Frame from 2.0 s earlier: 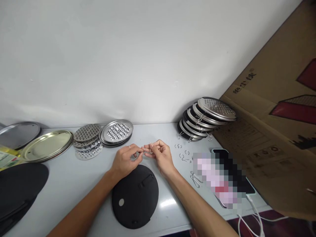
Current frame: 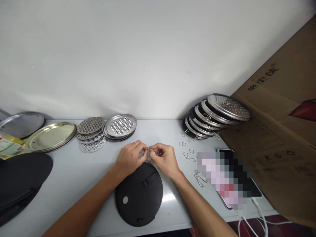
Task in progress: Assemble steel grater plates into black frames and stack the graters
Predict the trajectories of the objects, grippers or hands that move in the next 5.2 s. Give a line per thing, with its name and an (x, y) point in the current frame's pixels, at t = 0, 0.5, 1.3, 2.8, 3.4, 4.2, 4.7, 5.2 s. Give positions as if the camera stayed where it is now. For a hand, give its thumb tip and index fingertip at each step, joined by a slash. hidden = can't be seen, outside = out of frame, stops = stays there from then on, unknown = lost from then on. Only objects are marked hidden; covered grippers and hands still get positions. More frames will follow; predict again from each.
left hand: (144, 150)/(145, 152) (145, 148)/(148, 150) (147, 148)/(149, 149) (148, 151)/(145, 157) (147, 151)/(147, 156) (147, 154)/(145, 159) (149, 151)/(149, 147) (147, 150)/(148, 150)
right hand: (150, 151)/(147, 152) (151, 145)/(149, 146) (149, 147)/(144, 147) (153, 149)/(149, 149) (154, 148)/(151, 148) (153, 151)/(149, 149) (152, 148)/(153, 147) (148, 149)/(149, 149)

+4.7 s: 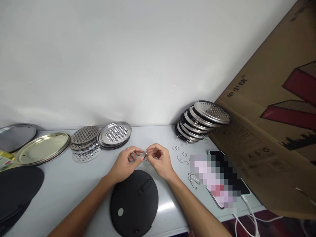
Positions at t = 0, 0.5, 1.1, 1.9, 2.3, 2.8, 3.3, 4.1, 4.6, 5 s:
round grater with black frame: (134, 203) (134, 203) (134, 203) (134, 206) (133, 206) (133, 207) (134, 208) (132, 210) (132, 208) (133, 206)
small wire clip: (145, 155) (143, 157) (151, 171) (155, 180) (152, 178) (153, 179) (153, 179) (153, 184) (153, 181) (151, 181)
left hand: (144, 156)/(144, 153) (142, 156)/(143, 156) (149, 168)/(151, 170) (150, 176)/(154, 174) (149, 179)/(156, 177) (149, 173)/(152, 181) (149, 174)/(151, 181) (149, 179)/(150, 185) (148, 180)/(153, 176) (147, 199)/(151, 177)
right hand: (147, 154)/(147, 152) (143, 154)/(144, 154) (151, 177)/(149, 178) (159, 186)/(152, 179) (157, 186)/(150, 178) (157, 188)/(149, 178) (157, 189)/(149, 180) (157, 192)/(150, 187) (158, 190)/(152, 179) (157, 191)/(150, 178)

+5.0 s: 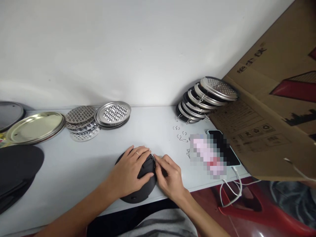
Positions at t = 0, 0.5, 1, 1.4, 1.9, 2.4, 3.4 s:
small wire clip: (153, 157) (155, 154) (155, 153) (154, 153) (155, 154) (154, 154) (161, 156)
left hand: (149, 171)/(152, 153) (150, 162)/(154, 151) (151, 159)/(155, 150) stops
right hand: (159, 165)/(152, 154) (160, 161)/(153, 151) (161, 162)/(153, 153) (160, 162)/(153, 153) (159, 161)/(152, 155) (159, 160)/(151, 157) (164, 152)/(163, 149)

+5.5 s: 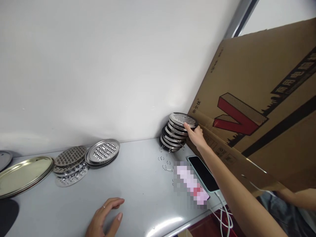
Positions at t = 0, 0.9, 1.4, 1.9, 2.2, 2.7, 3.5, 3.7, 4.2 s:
rimmed slotted steel plate: (104, 151) (103, 151) (140, 179) (136, 164) stops
gold metal plate: (23, 175) (23, 175) (23, 175) (24, 174) (21, 176) (86, 183) (117, 211) stops
left hand: (118, 214)/(120, 202) (103, 160)/(104, 161) (132, 194)/(137, 199) (49, 167)/(37, 166) (35, 176)/(30, 183) (65, 212)/(80, 207) (53, 171)/(53, 160) (65, 167)/(66, 165) (70, 165)/(71, 166)
right hand: (184, 123)/(191, 123) (155, 195)/(158, 180) (150, 200)/(151, 186) (142, 203)/(141, 184) (143, 203)/(140, 186) (143, 202)/(145, 177) (143, 200)/(140, 199) stops

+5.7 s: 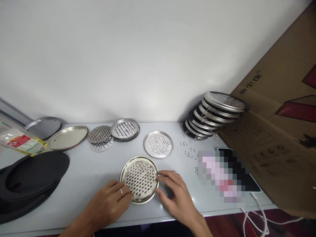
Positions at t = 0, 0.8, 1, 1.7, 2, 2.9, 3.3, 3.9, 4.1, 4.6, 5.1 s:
gold metal plate: (140, 180) (139, 180) (140, 180) (140, 179) (141, 180) (144, 182) (145, 182) (146, 181) (146, 181) (146, 180) (146, 184)
thin perforated steel disc: (140, 180) (140, 178) (140, 177) (141, 177) (142, 178) (144, 180) (146, 180) (147, 179) (147, 179) (149, 181) (149, 183)
left hand: (129, 194)/(132, 199) (127, 185)/(131, 169) (126, 185)/(131, 167) (132, 183)/(135, 164) (138, 183)/(138, 168) (131, 188)/(135, 173) (143, 196)/(143, 167) (145, 193)/(145, 165) (145, 192)/(146, 164) (150, 169)/(158, 165) (149, 169)/(155, 167)
right hand: (159, 188)/(155, 180) (152, 194)/(149, 181) (150, 192)/(148, 182) (150, 192)/(149, 182) (151, 191)/(149, 181) (152, 193)/(152, 177) (157, 186)/(153, 176) (156, 187)/(153, 178) (156, 187)/(153, 178) (158, 187)/(153, 175) (156, 189)/(153, 172)

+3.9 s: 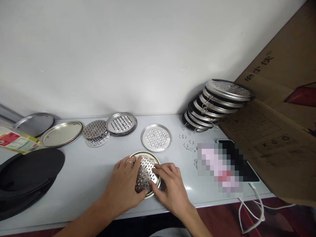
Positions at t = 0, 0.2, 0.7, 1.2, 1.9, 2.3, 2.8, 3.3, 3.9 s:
rimmed slotted steel plate: (157, 138) (157, 138) (157, 138) (157, 138) (157, 138) (156, 138) (156, 149) (144, 168) (144, 169)
left hand: (142, 187)/(142, 159) (143, 185)/(143, 159) (147, 163)/(155, 159) (146, 163)/(153, 161) (149, 172)/(153, 162) (130, 201)/(137, 170) (130, 180)/(127, 155) (132, 167)/(129, 160) (133, 160)/(131, 157)
right hand: (153, 181)/(150, 172) (154, 180)/(150, 172) (156, 181)/(150, 169) (153, 183)/(150, 166) (153, 183)/(152, 162) (167, 152)/(162, 150) (179, 157)/(176, 158) (159, 169)/(159, 164) (160, 163)/(158, 165)

